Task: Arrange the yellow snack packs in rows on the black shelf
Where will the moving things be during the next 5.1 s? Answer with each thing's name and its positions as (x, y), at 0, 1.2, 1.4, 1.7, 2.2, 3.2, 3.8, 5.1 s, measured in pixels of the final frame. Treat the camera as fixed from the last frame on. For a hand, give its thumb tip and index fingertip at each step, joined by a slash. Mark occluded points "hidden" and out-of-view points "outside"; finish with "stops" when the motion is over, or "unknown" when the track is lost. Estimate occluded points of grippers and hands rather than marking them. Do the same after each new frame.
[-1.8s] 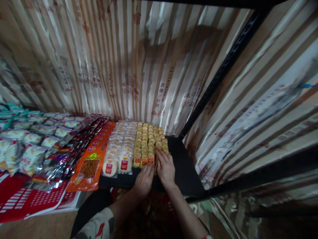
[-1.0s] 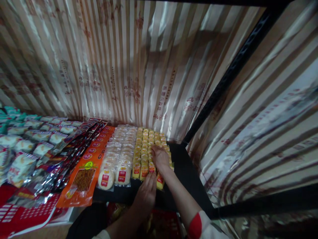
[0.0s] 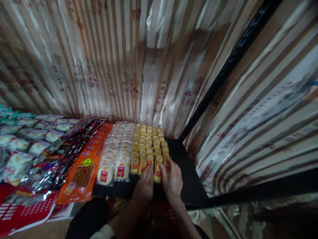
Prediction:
yellow snack pack with red label: (158, 173) hidden hidden hidden hidden (167, 171) (167, 171) (165, 162)
left hand: (150, 180)/(155, 169) (155, 185)/(161, 173) (156, 181)/(161, 171) (156, 182)/(162, 170) (156, 182)/(162, 170) (154, 182)/(161, 170) (154, 182)/(162, 169) (160, 182)/(166, 172)
right hand: (163, 165)/(167, 158) (163, 161)/(159, 155) (162, 158)/(158, 153) (161, 153)/(159, 146) (157, 145)/(155, 144) (156, 140)/(156, 140) (154, 138)/(154, 139) (166, 165)/(167, 161)

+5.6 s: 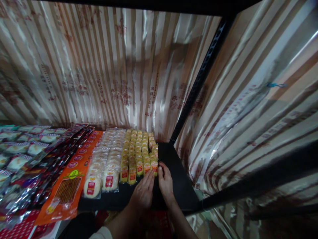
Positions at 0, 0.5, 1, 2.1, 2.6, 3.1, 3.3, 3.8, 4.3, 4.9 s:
left hand: (149, 188)/(155, 176) (151, 187)/(155, 175) (150, 186)/(154, 175) (153, 189)/(155, 175) (154, 189)/(155, 175) (156, 190)/(155, 174) (154, 190)/(155, 174) (152, 189)/(155, 175) (151, 189)/(155, 176) outside/(151, 236)
right hand: (161, 166)/(159, 162) (158, 149)/(153, 146) (160, 146)/(152, 143) (156, 136)/(149, 135) unknown

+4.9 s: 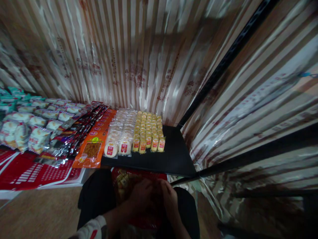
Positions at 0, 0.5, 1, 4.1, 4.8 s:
right hand: (161, 181)/(158, 180) (142, 182)/(139, 180) (141, 180)/(138, 181) unknown

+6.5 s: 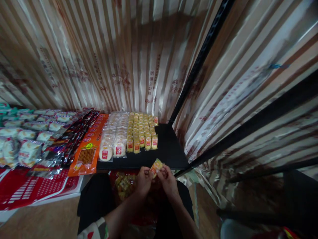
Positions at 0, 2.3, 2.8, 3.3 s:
yellow snack pack with red label: (156, 168) (157, 125) stops

